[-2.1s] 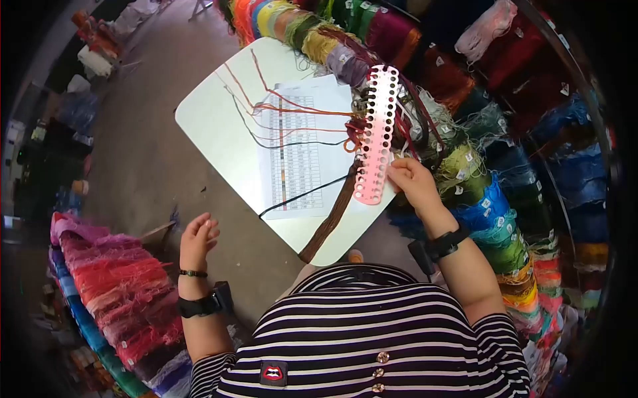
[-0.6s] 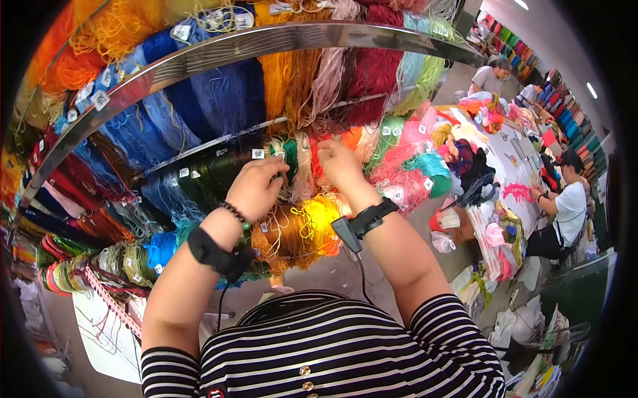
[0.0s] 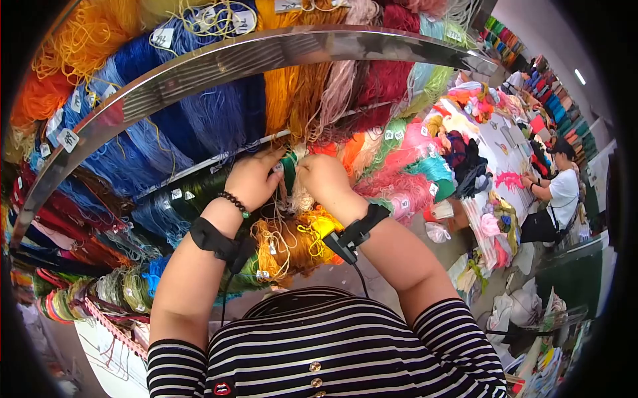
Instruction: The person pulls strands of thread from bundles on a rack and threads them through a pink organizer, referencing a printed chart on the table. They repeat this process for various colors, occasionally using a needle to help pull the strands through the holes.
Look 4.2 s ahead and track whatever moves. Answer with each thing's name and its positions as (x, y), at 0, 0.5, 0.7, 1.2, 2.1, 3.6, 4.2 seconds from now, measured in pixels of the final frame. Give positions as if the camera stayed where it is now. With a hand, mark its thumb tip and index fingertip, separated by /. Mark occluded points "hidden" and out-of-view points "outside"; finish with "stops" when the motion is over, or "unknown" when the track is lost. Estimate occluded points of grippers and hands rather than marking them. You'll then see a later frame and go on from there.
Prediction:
cream thread strand: hidden (302, 166) (300, 168) (300, 164) (300, 168) (465, 280) (310, 317)
left hand: (279, 173)/(283, 151) (280, 175)/(281, 150) (282, 176)/(281, 150) (281, 174)/(281, 151) (280, 173)/(280, 151) (290, 173)/(296, 144) (308, 326)/(324, 305)
right hand: (300, 168)/(303, 169) (304, 171)/(303, 171) (302, 170)/(300, 170) (301, 166)/(304, 168) (301, 174)/(303, 171) (496, 303)/(494, 304) (318, 319)/(316, 320)

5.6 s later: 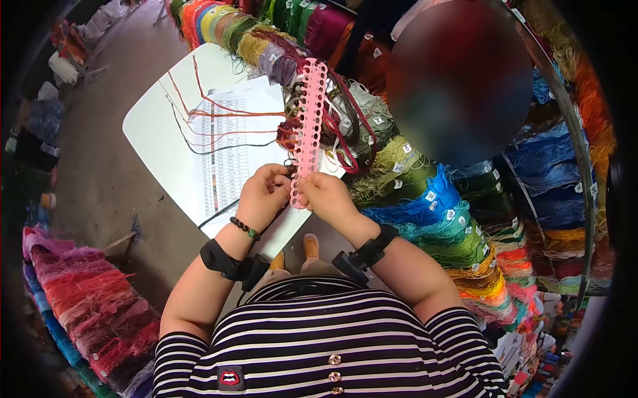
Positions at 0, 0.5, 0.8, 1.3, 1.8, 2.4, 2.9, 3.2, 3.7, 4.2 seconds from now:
cream thread strand: (293, 181) (290, 185) (292, 185) (304, 184) (305, 179) (298, 178) (304, 176) (305, 176) (315, 187) (318, 187)
left hand: (287, 188)/(287, 172) (277, 183)/(274, 167) (284, 183)/(281, 169) (301, 185)/(299, 166) (300, 181)/(299, 161) (293, 177)/(291, 162) (293, 176)/(296, 156) (297, 179)/(300, 157) (303, 194)/(309, 158) (301, 186)/(305, 153)
right hand: (300, 182)/(300, 193) (301, 182)/(301, 194) (302, 181)/(301, 190) (309, 181)/(304, 193) (312, 180)/(306, 189) (312, 181)/(311, 179) (311, 182)/(310, 179) (308, 182)/(308, 179) (318, 179)/(317, 176) (320, 181)/(319, 176)

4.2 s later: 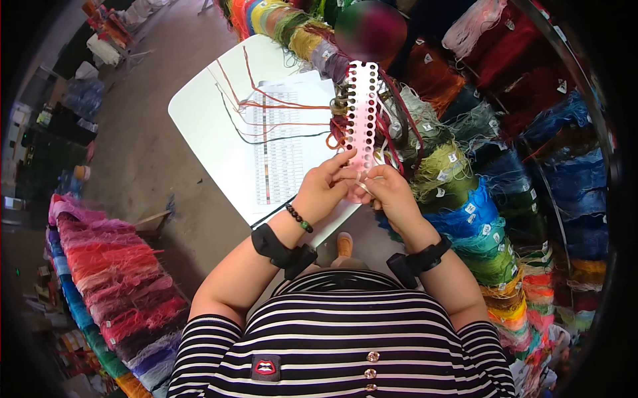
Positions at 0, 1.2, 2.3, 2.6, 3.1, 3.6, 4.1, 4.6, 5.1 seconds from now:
pink thread organizer: (361, 130) (359, 130) (385, 148) stops
cream thread strand: (364, 186) (210, 219) hidden hidden hidden hidden hidden hidden hidden
left hand: (348, 184)/(355, 152) (172, 219)/(180, 218) (543, 307)/(546, 301) (547, 298)/(551, 296) (550, 289)/(555, 283) (549, 289)/(555, 283) (549, 288)/(555, 283) (548, 292)/(545, 293) (547, 290)/(545, 292)
right hand: (367, 181)/(366, 176) (361, 171)/(366, 177) (540, 304)/(539, 301) (546, 291)/(543, 290) (545, 293)/(544, 291) (548, 288)/(544, 289) (547, 297)/(545, 298) stops

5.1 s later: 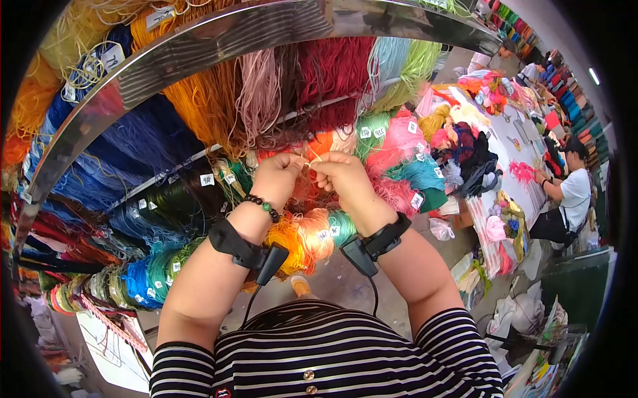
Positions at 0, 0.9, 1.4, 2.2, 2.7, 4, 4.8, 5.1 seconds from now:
peach thread strand: (310, 161) (311, 159) (302, 159) (371, 187) hidden (114, 387) (126, 367) (133, 359)
left hand: (301, 161)/(306, 164) (299, 160)/(299, 163) (299, 162)/(298, 164) (258, 197)/(260, 192) (172, 343)/(178, 329) outside (140, 375)/(145, 374) (130, 379)/(135, 376)
right hand: (314, 163)/(314, 168) (315, 158)/(313, 161) (307, 162)/(305, 164) (456, 251)/(452, 251) (280, 353)/(285, 347) (113, 379)/(118, 376) (113, 368)/(118, 370) (133, 345)/(134, 340)

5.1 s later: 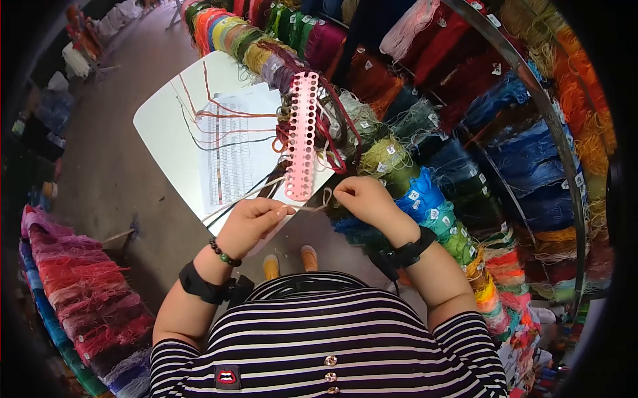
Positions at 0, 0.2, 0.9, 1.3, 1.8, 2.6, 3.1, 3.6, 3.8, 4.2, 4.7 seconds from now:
peach thread strand: (319, 204) (295, 210) (344, 128) (384, 157) (287, 189) (286, 185) (288, 188) (294, 197) (298, 199) (239, 202) (233, 218)
left hand: (285, 213)/(292, 217) (287, 210)/(295, 211) (284, 206)/(291, 209) (284, 204)/(290, 206) (276, 186)/(281, 185) (283, 187)/(281, 174) (280, 180)/(280, 166) (293, 199)/(294, 172) (291, 194)/(291, 170) (179, 200)/(187, 194) (165, 249)/(164, 245)
right hand: (335, 195)/(336, 191) (306, 202)/(299, 186) (444, 108)/(397, 111) (483, 116)/(448, 136) (292, 189)/(292, 194) (294, 185)/(293, 193) (295, 185)/(297, 183) (310, 177)/(313, 175) (304, 179)/(305, 180) (311, 175)/(311, 180) (309, 172)/(316, 171)

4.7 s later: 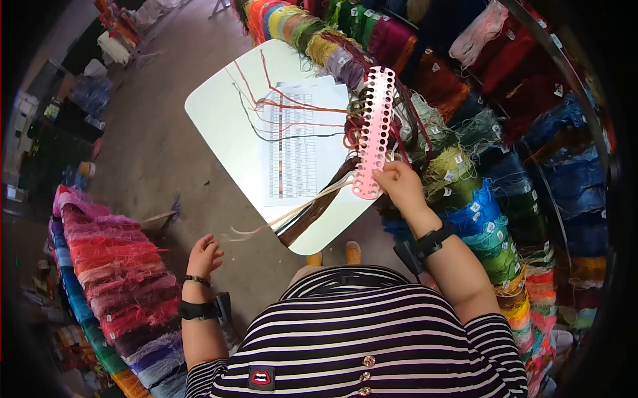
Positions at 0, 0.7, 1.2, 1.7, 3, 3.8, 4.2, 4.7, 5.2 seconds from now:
pale peach thread strand: hidden hidden hidden hidden (551, 306) (542, 352) outside (493, 320) (410, 222)
left hand: (216, 239)/(215, 235) (469, 229)/(469, 221) (545, 321)/(547, 317) (540, 310)/(539, 309) (538, 309)/(537, 308) (545, 299)/(543, 297) (509, 260)/(510, 256) (484, 305)/(506, 285) (389, 229)/(394, 215)
right hand: (377, 173)/(383, 172) (541, 315)/(539, 312) (548, 307)/(547, 306) (548, 310)/(547, 308) (551, 310)/(549, 309) (538, 383)/(540, 380) unknown

